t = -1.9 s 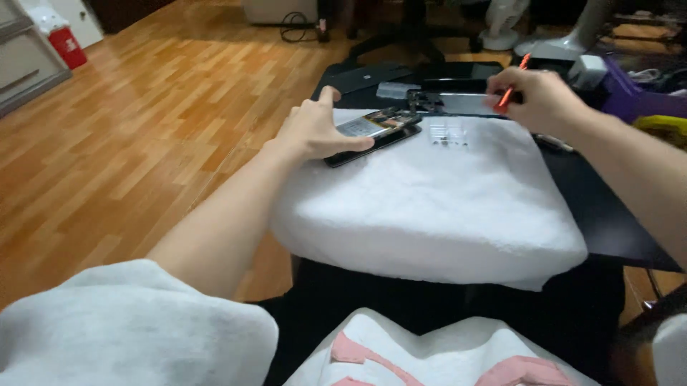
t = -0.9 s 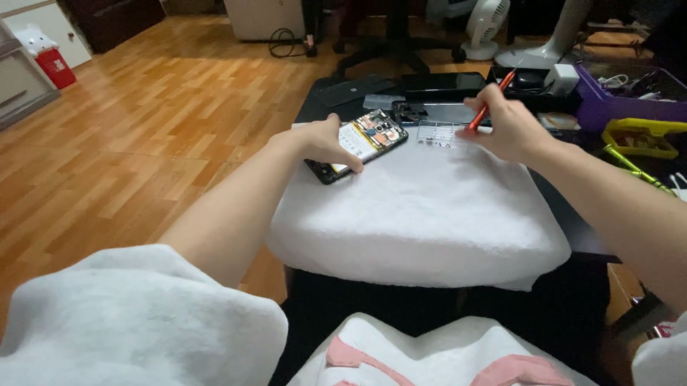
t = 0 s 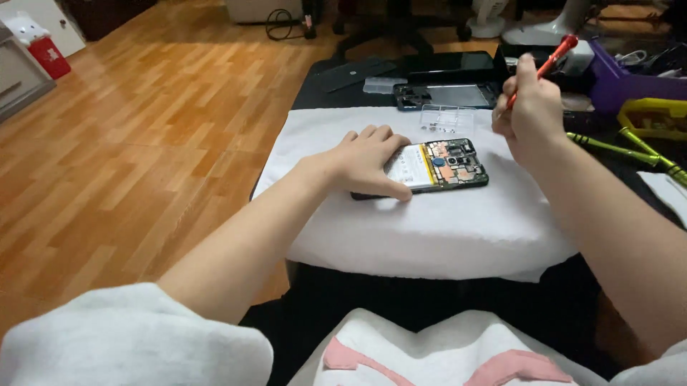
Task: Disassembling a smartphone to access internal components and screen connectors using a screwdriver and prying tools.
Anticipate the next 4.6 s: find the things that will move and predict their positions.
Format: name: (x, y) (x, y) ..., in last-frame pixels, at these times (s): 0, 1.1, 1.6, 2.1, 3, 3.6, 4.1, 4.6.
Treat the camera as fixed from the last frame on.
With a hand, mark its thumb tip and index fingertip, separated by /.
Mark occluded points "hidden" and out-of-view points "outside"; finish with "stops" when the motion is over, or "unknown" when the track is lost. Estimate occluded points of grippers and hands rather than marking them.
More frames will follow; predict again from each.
red precision screwdriver: (540, 73) (501, 103) (506, 106) (505, 107) (509, 107) (507, 108) (504, 108) (513, 106)
left hand: (408, 196)/(412, 145) (421, 144)/(423, 143) (423, 141)/(423, 145) (422, 140)/(422, 143) (419, 140)/(426, 145) (424, 149)/(434, 142) (427, 148)/(430, 142) (426, 156)/(436, 150)
right hand: (527, 55)/(512, 91) (467, 97)/(471, 107) (481, 91)/(478, 117) (485, 88)/(483, 113) (483, 90)/(484, 111) (474, 97)/(482, 112) (471, 91)/(480, 109) (479, 89)/(485, 109)

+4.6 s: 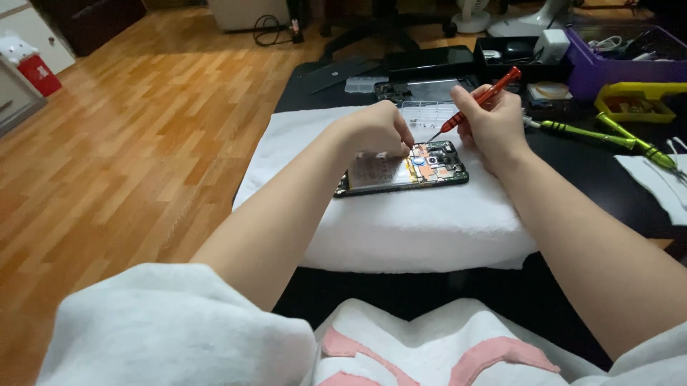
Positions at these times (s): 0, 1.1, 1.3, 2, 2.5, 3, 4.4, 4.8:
red precision screwdriver: (478, 102) (483, 102) (484, 102) (538, 161) (571, 125) stops
black phone frame with silver panel: (425, 91) (425, 91) (425, 91) (425, 91) (425, 91) (423, 98) (496, 49) (623, 47)
translucent plastic compartment lid: (366, 84) (366, 84) (366, 84) (366, 84) (366, 84) (366, 84) (385, 29) (525, 133)
left hand: (405, 155)/(414, 149) (415, 146)/(411, 137) (414, 145)/(409, 138) (414, 151)/(395, 146) (336, 67)/(332, 79) (341, 72)/(331, 74) (377, 35)/(373, 33) (522, 117)/(514, 113)
right hand: (452, 86)/(459, 106) (459, 87)/(463, 102) (460, 88)/(465, 103) (559, 178)/(518, 155) (494, 97)/(486, 99) (470, 105)/(442, 74) (552, 78)/(534, 16) outside

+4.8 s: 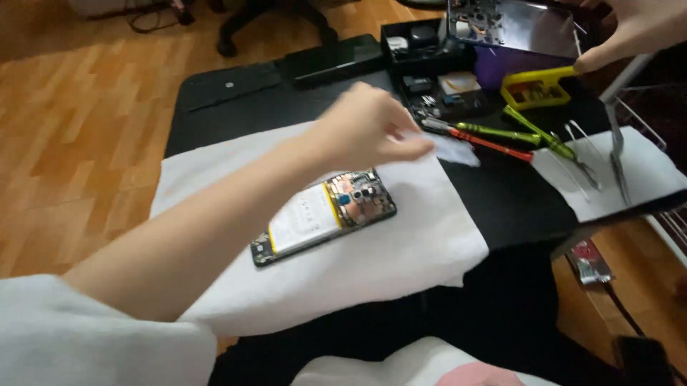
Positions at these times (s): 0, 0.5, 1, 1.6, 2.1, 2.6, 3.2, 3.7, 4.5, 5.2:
black phone frame with silver panel: (515, 26) (433, 84) (247, 112) (246, 116) (237, 118) stops
translucent plastic compartment lid: (440, 147) (495, 180) (490, 183) stops
left hand: (433, 150)/(426, 138) (484, 185)/(474, 160) (206, 107)/(194, 98) (228, 103)/(229, 90) (239, 77)/(232, 62) (294, 153)/(282, 132) (320, 98)/(320, 95) (320, 109)/(322, 113) (330, 77)/(311, 28) (323, 81)/(307, 36)
right hand: (620, 73)/(606, 5) (494, 112)/(472, 41) (286, 127)/(274, 85) (338, 145)/(323, 103) (391, 236)/(378, 160) (383, 244)/(358, 162) (426, 148)/(411, 118) (436, 145)/(419, 119) (347, 233)/(334, 151) (347, 236)/(335, 171)

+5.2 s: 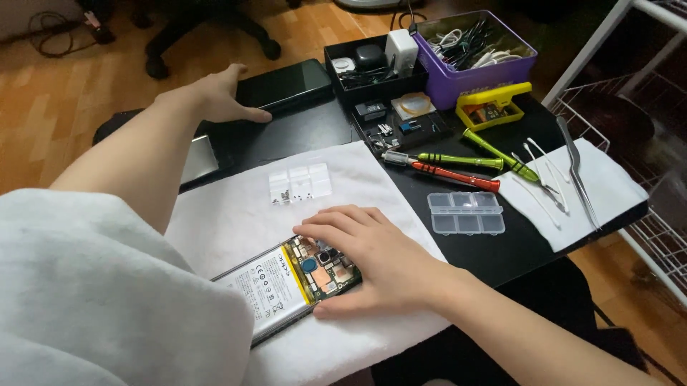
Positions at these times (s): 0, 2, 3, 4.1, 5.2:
smartphone with glossy black screen: (277, 87) (263, 96) stops
left hand: (268, 118)/(244, 67) (199, 219)/(196, 211) (256, 110)/(208, 83) (245, 92)/(221, 80) (241, 132)/(207, 77)

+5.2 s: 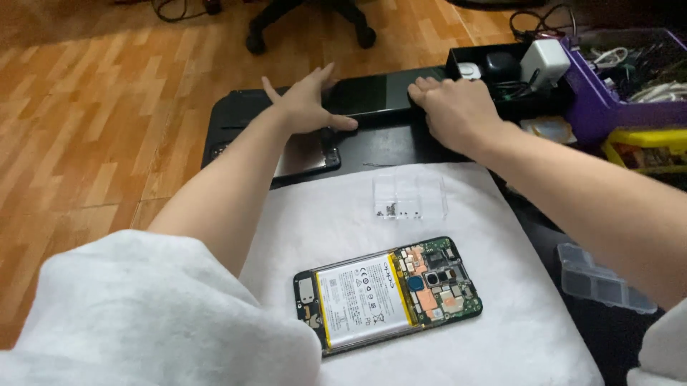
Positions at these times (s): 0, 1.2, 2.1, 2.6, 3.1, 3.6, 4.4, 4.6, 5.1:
smartphone with glossy black screen: (384, 93) hidden outside outside outside outside outside outside outside
left hand: (355, 123)/(331, 62) (427, 293)/(417, 196) outside/(327, 263) (226, 317)/(267, 259) (303, 348)/(230, 238) outside/(254, 246) (258, 276)/(259, 261) (217, 291)/(256, 279) (368, 346)/(262, 288)
right hand: (435, 106)/(413, 88) outside outside/(631, 222) outside (466, 356)/(443, 320) (458, 380)/(439, 365) outside/(430, 372) outside/(426, 368) outside/(430, 363)

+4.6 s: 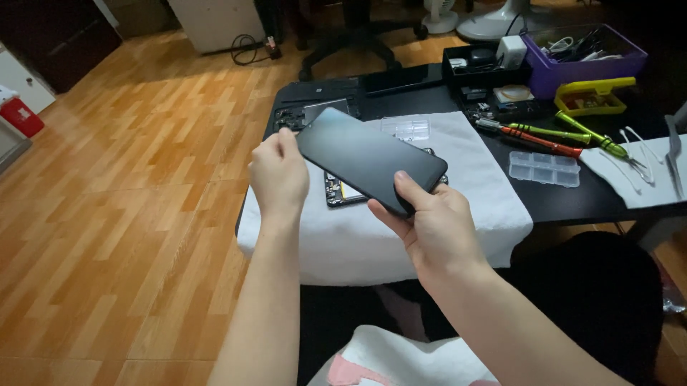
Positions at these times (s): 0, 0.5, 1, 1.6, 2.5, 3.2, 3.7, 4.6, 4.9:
smartphone with glossy black screen: (371, 160) (373, 165) (371, 172) (378, 152) (341, 135) (369, 97) (369, 104) (404, 66) (356, 112)
left hand: (283, 138)/(302, 145) (361, 159)/(306, 139) (299, 140)/(296, 148) (368, 151)/(310, 120) (407, 143)/(393, 86) (279, 54)/(228, 14) (395, 133)/(422, 109) (254, 79)/(282, 88) (457, 123)/(472, 67)
right hand: (397, 169)/(395, 180) (405, 177)/(399, 184) (403, 184)/(398, 191) (417, 165)/(412, 175) (386, 154)/(395, 167) (402, 106)/(409, 125) (426, 114)/(412, 110) (455, 80)/(461, 94) (410, 114)/(408, 109)

